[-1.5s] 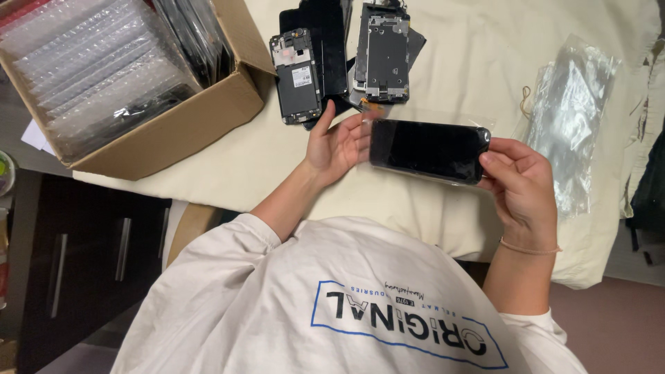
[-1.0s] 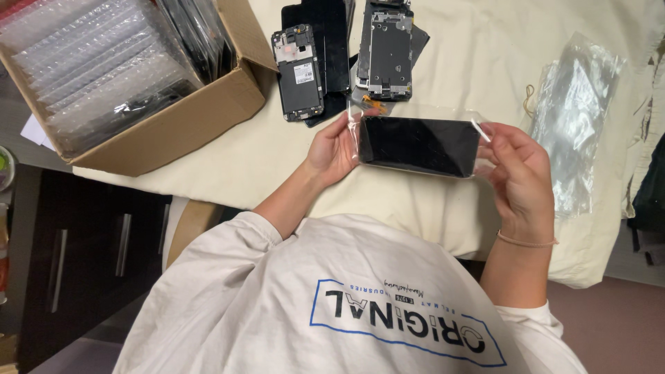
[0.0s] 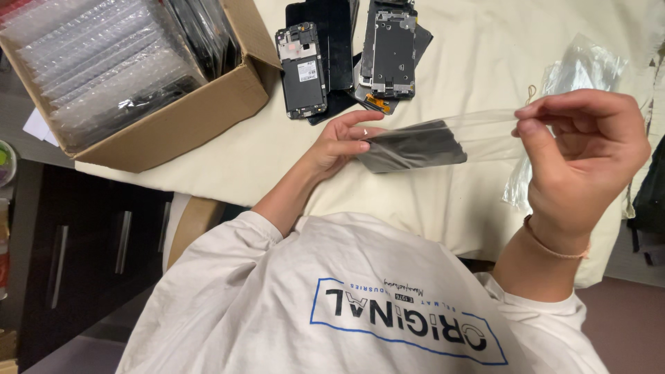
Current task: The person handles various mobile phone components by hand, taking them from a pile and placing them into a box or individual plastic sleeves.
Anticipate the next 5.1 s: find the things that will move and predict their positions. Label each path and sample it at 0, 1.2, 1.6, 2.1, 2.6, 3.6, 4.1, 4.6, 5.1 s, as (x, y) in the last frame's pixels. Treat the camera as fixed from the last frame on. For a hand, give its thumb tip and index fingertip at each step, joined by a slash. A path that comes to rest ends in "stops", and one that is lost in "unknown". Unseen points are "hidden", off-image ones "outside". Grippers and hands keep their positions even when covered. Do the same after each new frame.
black phone screen: (412, 148) (444, 155) (436, 158) (414, 130) (410, 131) outside outside (223, 10) hidden
clear plastic sleeve: (442, 140) (444, 105) (436, 158) (414, 130) (410, 131) outside outside (223, 10) hidden
left hand: (368, 149)/(382, 116) (448, 167)/(462, 138) (437, 155)/(435, 148) (374, 105)/(383, 100) (370, 118)/(370, 113) (214, 42)/outside (202, 44)/(170, 28) (153, 23)/outside (175, 16)/(169, 7)
right hand: (523, 113)/(556, 106) (459, 138)/(457, 140) (414, 181)/(414, 156) (456, 134)/(461, 122) (454, 137)/(451, 131) outside outside outside outside

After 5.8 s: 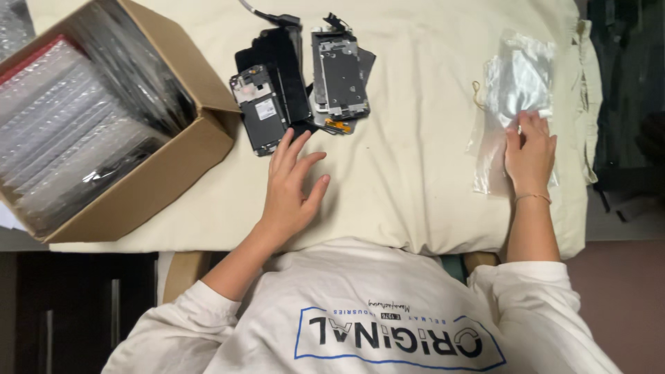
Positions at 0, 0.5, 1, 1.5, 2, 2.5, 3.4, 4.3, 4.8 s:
metal-backed phone screen: (341, 77) (341, 77) (341, 77) (341, 77) (341, 77) (339, 87) (407, 74) (384, 114) (373, 130)
clear plastic sleeve: (516, 114) (474, 141) (377, 174) (335, 179) (338, 163) (302, 163) (313, 184) (326, 187) (340, 159)
left hand: (325, 175)/(324, 158) (402, 174)/(378, 113) (330, 162)/(331, 156) (279, 150)/(280, 139) (321, 142)/(327, 111) (284, 113)/(298, 102) (335, 144)/(335, 137) (344, 143)/(348, 131) (341, 144)/(349, 131)
right hand: (512, 131)/(519, 113) (478, 146)/(472, 154) (421, 143)/(390, 157) (395, 210)/(388, 195) (337, 157)/(344, 152) (359, 125)/(339, 90) (445, 67)/(444, 61) (413, 100)/(411, 87) (386, 127)/(384, 121)

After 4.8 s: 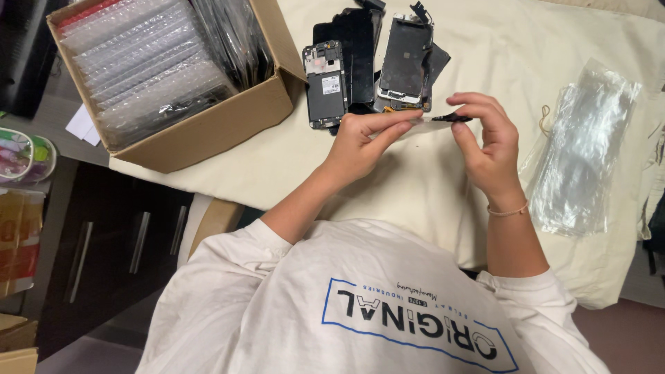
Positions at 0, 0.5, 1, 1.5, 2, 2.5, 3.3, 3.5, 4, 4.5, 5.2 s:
metal-backed phone screen: (434, 123) (411, 139) (404, 133) (396, 141) (410, 135) (417, 151) (424, 152) (409, 146) (376, 58) outside outside
clear plastic sleeve: (400, 140) (409, 139) (414, 124) (412, 122) (435, 114) (430, 119) (424, 154) (408, 148) (379, 56) outside outside
left hand: (408, 125)/(419, 113) (406, 123)/(418, 113) (399, 115)/(413, 103) (397, 149)/(399, 102) (394, 129)/(400, 118) (405, 130)/(395, 81) (418, 145)/(424, 138) (400, 156)/(398, 146) (258, 23)/(259, 8) (248, 38)/(247, 4) (238, 41)/(240, 10)
right hand: (454, 120)/(454, 113) (436, 135)/(442, 132) (451, 112)/(474, 98) (470, 106)/(493, 92) (445, 122)/(447, 115) (453, 132)/(450, 132) (419, 163)/(425, 132) (410, 159)/(412, 155) (389, 67)/(414, 90) outside outside

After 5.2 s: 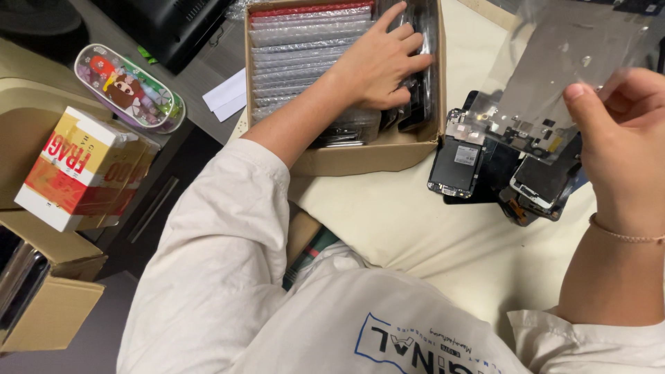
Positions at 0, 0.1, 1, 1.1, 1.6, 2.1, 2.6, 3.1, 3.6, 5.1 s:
metal-backed phone screen: (566, 68) (562, 65) (432, 46) (420, 32) (416, 56) hidden hidden hidden hidden hidden
clear plastic sleeve: (561, 71) (559, 67) (432, 44) (420, 30) (416, 54) hidden hidden hidden hidden hidden
clear plastic sleeve: hidden hidden hidden hidden hidden hidden hidden outside outside (493, 272)
left hand: (410, 91)/(424, 62) (409, 89)/(425, 63) (398, 88)/(406, 66) (399, 88)/(406, 59) (388, 58)/outside (388, 59)/(417, 11) (436, 87)/(435, 42) (507, 305)/(531, 268) (587, 324)/(592, 290) (459, 210)/(453, 204)
right hand: (572, 83)/(599, 111) (567, 79)/(592, 115) (451, 55)/(455, 45) (429, 49)/(435, 38) (424, 45)/(419, 56) (413, 48)/(417, 40) (483, 177)/(502, 145) outside outside (560, 295)/(562, 291)

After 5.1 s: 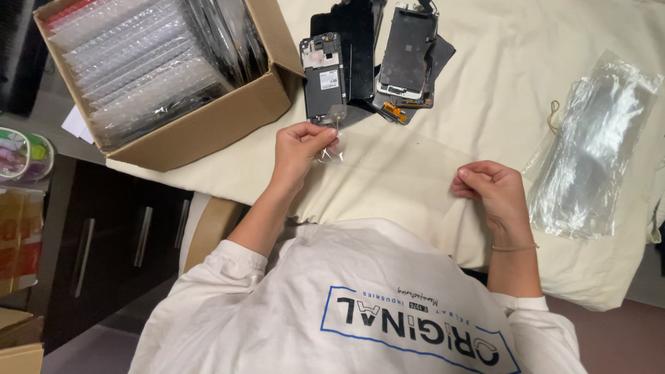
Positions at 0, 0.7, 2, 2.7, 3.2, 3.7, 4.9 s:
white-framed phone screen: (406, 52) (406, 52) (412, 34) outside (498, 68) (485, 80) (491, 113)
clear plastic sleeve: (393, 177) (359, 132) (364, 163) (364, 155) (370, 162) (368, 163) (350, 100)
left hand: (335, 132)/(331, 129) (349, 63)/(359, 61) (351, 123)/(365, 119) (351, 103)/(362, 99) (383, 116)/(386, 105) (390, 126)/(392, 109) (402, 154)/(403, 131)
right hand: (460, 173)/(463, 169) (369, 209)/(375, 200) (393, 54)/(399, 49) outside (543, 54)/(569, 52) (530, 68)/(553, 64) (530, 117)/(566, 76)

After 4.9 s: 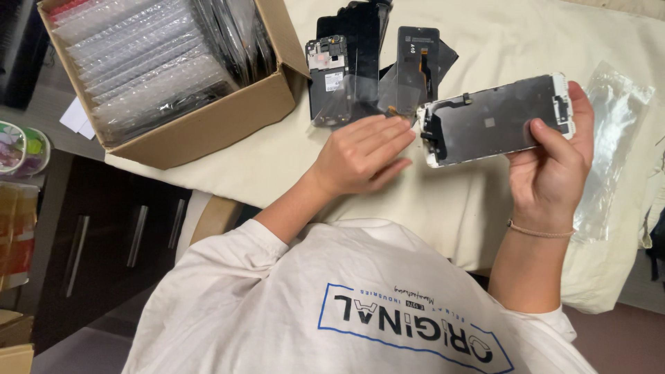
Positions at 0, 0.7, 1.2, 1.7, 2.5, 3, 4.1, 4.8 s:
white-framed phone screen: (495, 121) (474, 98) (465, 97) (460, 102) (436, 112) (459, 129) (457, 129) (481, 123)
clear plastic sleeve: (359, 104) (330, 118) (330, 118) (330, 118) (330, 118) (330, 118) (340, 173) (406, 171)
left hand: (411, 158)/(413, 136) (442, 144)/(447, 128) (438, 151)/(444, 123) (424, 132)/(433, 120) (441, 152)/(425, 133) (378, 163)/(379, 132) (319, 122)/(341, 143) (430, 167)/(424, 82)
right hand: (535, 125)/(570, 86) (517, 132)/(502, 90) (469, 140)/(486, 98) (457, 137)/(494, 110) (445, 147)/(450, 132) (465, 161)/(466, 154) (467, 167)/(467, 166) (477, 169)/(469, 166)

